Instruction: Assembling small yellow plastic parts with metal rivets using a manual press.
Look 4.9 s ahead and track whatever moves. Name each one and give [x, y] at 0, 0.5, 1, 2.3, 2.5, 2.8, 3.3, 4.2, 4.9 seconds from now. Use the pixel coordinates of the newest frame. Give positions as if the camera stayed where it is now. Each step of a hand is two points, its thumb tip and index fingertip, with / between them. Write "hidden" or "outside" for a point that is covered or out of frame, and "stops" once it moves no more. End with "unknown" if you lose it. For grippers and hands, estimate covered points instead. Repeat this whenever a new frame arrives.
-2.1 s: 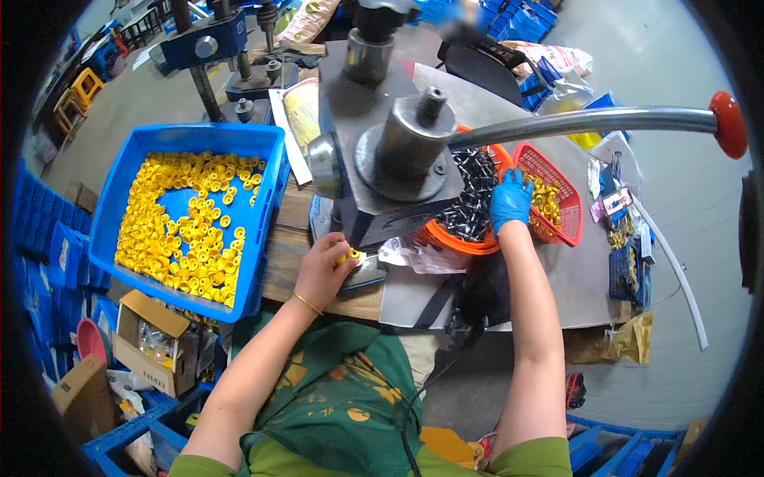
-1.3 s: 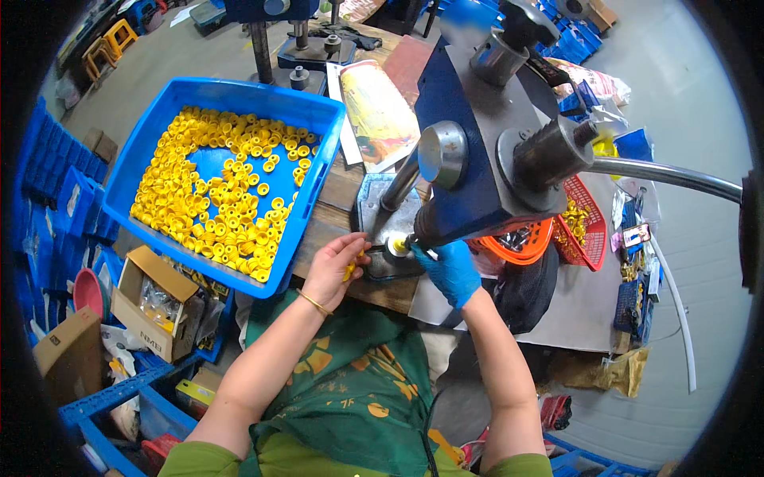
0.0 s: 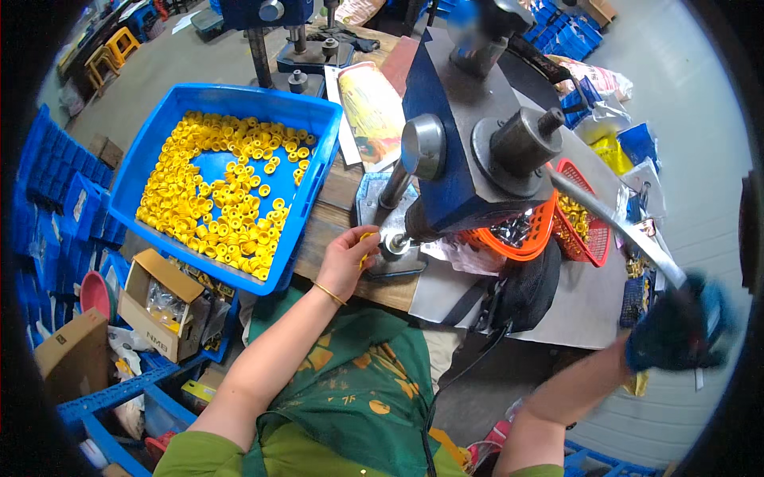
metal press lever with red knob: [633, 234] [659, 157] [659, 157] [646, 212] [657, 154] [657, 154] [657, 154] [657, 154] [584, 270]
yellow plastic wheel: [365, 238] [378, 238] [392, 242] hidden hidden hidden hidden hidden hidden
yellow plastic wheel: [363, 260] [363, 240] [360, 240] [382, 236] [380, 235] [390, 237] stops
yellow plastic wheel: hidden hidden [350, 246] [366, 255] [364, 254] [362, 254] [358, 252] [342, 271] [366, 249]
left hand: [375, 236]/[377, 230] [382, 245]/[377, 232] [372, 241]/[370, 229] [372, 235]/[376, 227] [376, 239]/[379, 231] [388, 240]/[383, 242] [365, 240]/[367, 228] [351, 252]/[357, 237] [363, 243]/[374, 234]
right hand: [686, 346]/[702, 273] [406, 249]/[411, 231] [402, 249]/[407, 229] [693, 270]/[693, 236] [434, 240]/[436, 229] [453, 223]/[463, 206] [512, 229]/[514, 226] [402, 244]/[405, 235] [612, 330]/[604, 305]

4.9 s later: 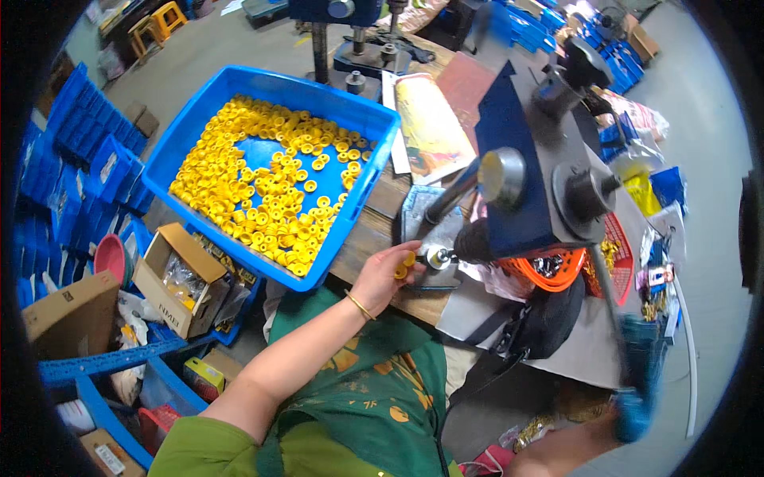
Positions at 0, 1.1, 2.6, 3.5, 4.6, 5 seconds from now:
metal press lever with red knob: [614, 310] [694, 211] [616, 316] [694, 209] stops
yellow plastic wheel: [409, 259] [439, 261] hidden hidden hidden hidden
yellow plastic wheel: [400, 272] hidden [414, 255] [441, 258] stops
left hand: [408, 253]/[419, 245] [439, 262]/[441, 249] [412, 255]/[424, 241] [431, 270]/[438, 258] [287, 242]/[298, 230] [290, 205]/[297, 197]
right hand: [627, 370]/[624, 345] [461, 265]/[465, 248] [616, 384]/[649, 311] [613, 245]/[622, 239] [490, 262]/[495, 264] [450, 256]/[451, 247]

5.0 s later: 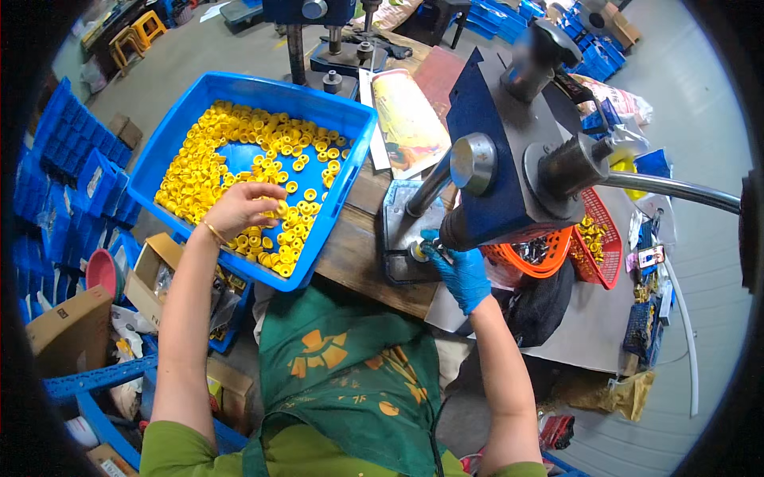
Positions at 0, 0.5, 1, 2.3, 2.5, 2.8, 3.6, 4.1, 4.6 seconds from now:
metal press lever with red knob: [678, 188] [678, 188] [599, 292] [676, 185] [676, 185] [676, 185] [633, 278] [607, 294] [654, 192]
yellow plastic wheel: [419, 250] [419, 250] [419, 250] [463, 260] [440, 253] [423, 245] stops
yellow plastic wheel: [281, 206] [283, 204] [380, 252] [416, 250] [421, 250] hidden hidden hidden hidden
yellow plastic wheel: hidden [275, 208] [366, 262] hidden hidden [375, 252] hidden hidden [399, 249]
yellow plastic wheel: hidden hidden hidden hidden hidden [369, 260] hidden hidden [386, 260]
metal pin with black sleeve: [430, 244] [427, 248] [427, 248] [454, 257] [431, 250] hidden hidden hidden hidden
left hand: [271, 208]/[277, 199] [274, 193]/[288, 183] [386, 243]/[397, 231] [410, 255]/[416, 249] [404, 247]/[408, 239] [382, 243]/[391, 235] [404, 258]/[417, 241] [401, 256]/[414, 239] [396, 241]/[404, 235]
right hand: [432, 249]/[432, 239] [450, 251]/[455, 237] [616, 353]/[628, 302] [451, 259]/[461, 244] [430, 263]/[448, 256] [418, 255]/[425, 236] [703, 343]/[710, 287] [625, 361]/[660, 288] [577, 238]/[578, 205]

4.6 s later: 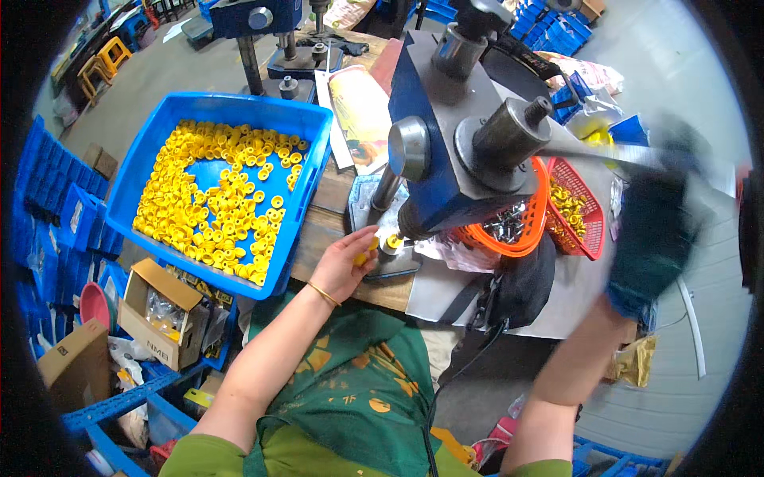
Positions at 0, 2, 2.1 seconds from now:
metal press lever with red knob: [633, 156] [665, 148] [665, 148]
yellow plastic wheel: [372, 244] [395, 243] [395, 243]
left hand: [368, 237]/[377, 230] [351, 251]/[351, 245] [349, 252]/[349, 246]
right hand: [551, 214]/[550, 179] [414, 244]/[415, 231] [412, 244]/[413, 230]

